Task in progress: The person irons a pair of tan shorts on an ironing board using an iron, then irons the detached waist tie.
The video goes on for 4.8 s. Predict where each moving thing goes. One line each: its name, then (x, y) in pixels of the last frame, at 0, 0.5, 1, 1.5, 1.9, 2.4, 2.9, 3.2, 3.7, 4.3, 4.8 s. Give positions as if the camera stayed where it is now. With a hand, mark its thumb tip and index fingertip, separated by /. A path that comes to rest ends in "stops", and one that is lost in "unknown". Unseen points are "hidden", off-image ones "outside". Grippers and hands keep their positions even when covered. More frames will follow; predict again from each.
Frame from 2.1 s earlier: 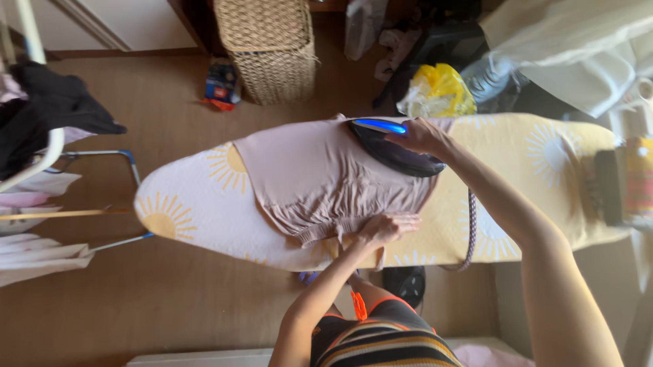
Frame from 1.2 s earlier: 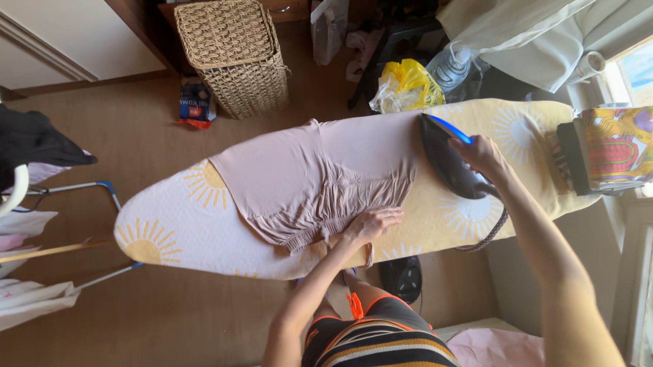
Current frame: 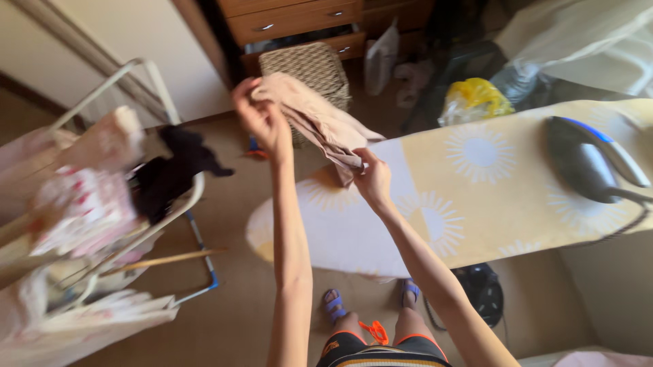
tan drawstring shorts: (318, 122) (194, 291) outside (301, 358) (381, 321) (465, 283) (420, 225) (419, 213) (420, 216) (427, 230) (411, 216)
left hand: (267, 97)/(255, 82) (94, 346)/(84, 359) outside (232, 332)/(230, 325) (301, 305)/(301, 297) (362, 231)/(358, 237) (364, 168)/(354, 165) (346, 221)/(331, 216) (329, 250)/(325, 254) (319, 268)/(314, 256) (357, 169)/(344, 170)
right hand: (354, 163)/(354, 150) (289, 301)/(269, 302) (216, 358)/outside (370, 287)/(358, 275) (479, 289)/(486, 283) (601, 237)/(609, 226) (466, 156)/(463, 148) (495, 210)/(508, 198) (528, 234)/(529, 239) (540, 250)/(547, 243) (459, 156)/(461, 161)

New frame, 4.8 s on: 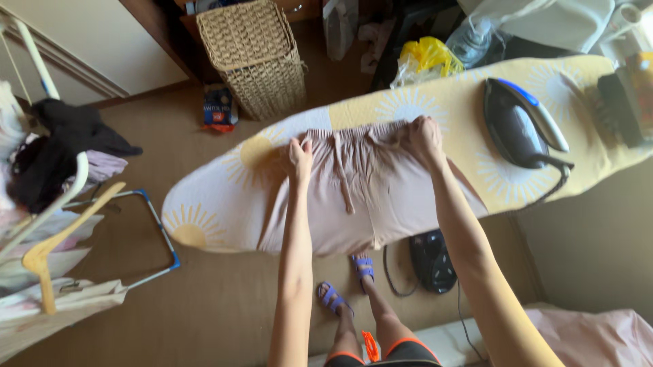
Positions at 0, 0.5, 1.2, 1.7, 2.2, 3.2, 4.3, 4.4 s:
tan drawstring shorts: (365, 189) (367, 186) (365, 180) (377, 179) (380, 183) (378, 180) (366, 181) (366, 180)
dark steam iron with blue handle: (521, 123) (521, 123) (521, 123) (521, 123) (521, 123) (518, 132) (447, 155) (448, 156)
left hand: (308, 144)/(295, 145) (308, 138)/(301, 135) (397, 130)/(402, 123) (406, 115)/(406, 97) (417, 109)/(419, 100) (415, 112)/(411, 106) (399, 119)/(392, 109) (396, 123)/(390, 113)
right hand: (413, 122)/(416, 127) (404, 133)/(416, 117) (486, 169)/(490, 172) (473, 177)/(482, 179) (477, 165)/(483, 168) (520, 120)/(526, 139) (439, 140)/(456, 153) (443, 144)/(460, 155)

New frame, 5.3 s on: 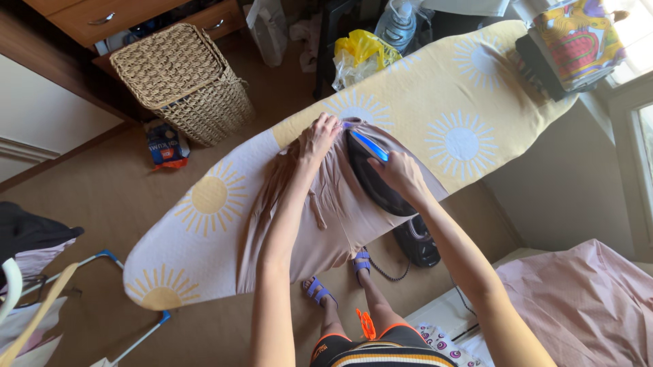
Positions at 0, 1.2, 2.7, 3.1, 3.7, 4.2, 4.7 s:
tan drawstring shorts: (329, 204) (325, 208) (329, 205) (322, 207) (325, 209) (328, 213) (320, 214)
dark steam iron with blue handle: (381, 172) (363, 185) (350, 200) (354, 199) (399, 211) (458, 144) (460, 147)
left hand: (339, 128)/(334, 124) (331, 134)/(327, 129) (308, 136)/(300, 135) (309, 144)/(303, 137) (266, 150)/(265, 138) (305, 155)/(312, 143) (246, 217)/(241, 218)
right hand: (369, 160)/(388, 166) (353, 175)/(374, 182) (343, 187)/(364, 194) (345, 187)/(367, 192) (395, 201)/(413, 198) (452, 133)/(468, 141) (289, 197)/(300, 187)

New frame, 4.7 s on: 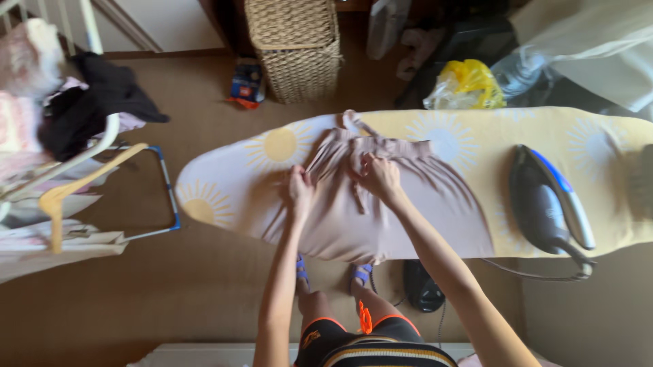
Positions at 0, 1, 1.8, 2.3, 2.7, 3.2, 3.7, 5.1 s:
tan drawstring shorts: (372, 201) (373, 201) (389, 193) (386, 193) (384, 194) (391, 190) (383, 191) (383, 191)
dark steam iron with blue handle: (546, 200) (546, 200) (546, 200) (549, 188) (533, 195) (374, 244) (368, 198) (338, 198)
left hand: (306, 172)/(302, 170) (298, 174)/(295, 173) (374, 217)/(378, 199) (365, 158)/(369, 153) (370, 139)/(375, 127) (403, 134)/(407, 118) (394, 129)/(402, 122) (359, 121)/(365, 112)
right hand: (353, 173)/(366, 168) (338, 121)/(341, 116) (450, 139)/(456, 135) (545, 176)/(575, 173) (528, 186)/(550, 194) (375, 235)/(393, 248) (375, 186)/(388, 207) (348, 187)/(361, 205)

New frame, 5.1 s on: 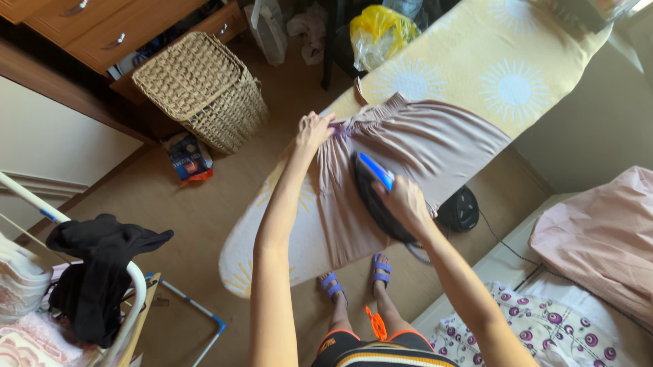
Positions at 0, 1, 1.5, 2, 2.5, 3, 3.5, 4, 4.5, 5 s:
dark steam iron with blue handle: (384, 197) (373, 187) (356, 213) (351, 200) (351, 218) (335, 198) (349, 235) (454, 156) (487, 82) (497, 76)
left hand: (332, 129)/(331, 118) (326, 139)/(326, 129) (327, 129)/(324, 120) (321, 131)/(319, 125) (326, 129)/(322, 125) (321, 134)/(319, 129) (317, 132)/(313, 130) (356, 138)/(353, 126) (358, 126)/(354, 123) (317, 145)/(302, 142)
right hand: (374, 184)/(394, 190) (362, 168)/(380, 177) (346, 199)/(365, 206) (340, 180)/(358, 187) (343, 200)/(360, 203) (324, 178)/(343, 185) (337, 225)/(357, 224) (440, 155)/(455, 143) (464, 91)/(470, 77) (361, 128)/(363, 107)

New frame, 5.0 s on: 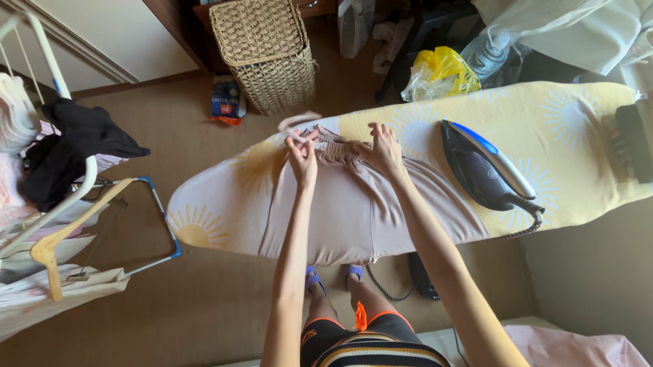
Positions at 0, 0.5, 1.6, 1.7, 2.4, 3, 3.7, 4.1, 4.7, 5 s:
tan drawstring shorts: (357, 201) (357, 206) (346, 216) (349, 215) (349, 220) (347, 220) (347, 220) (346, 217) (351, 219) (350, 221)
left hand: (308, 138)/(298, 130) (358, 168)/(349, 147) (346, 168)/(342, 154) (352, 164)/(351, 153) (358, 156)/(358, 159) (363, 170)/(365, 170) (361, 177)/(360, 183) (378, 165)/(378, 168) (379, 158)/(377, 154) (378, 160)/(384, 157)
right hand: (358, 145)/(371, 128) (394, 117)/(385, 121) (434, 142)/(437, 136) (440, 143)/(446, 136) (379, 162)/(376, 169) (369, 174)/(365, 175) (371, 180)/(369, 180) (370, 187)/(374, 185) (384, 175)/(385, 171) (389, 160)/(388, 158)

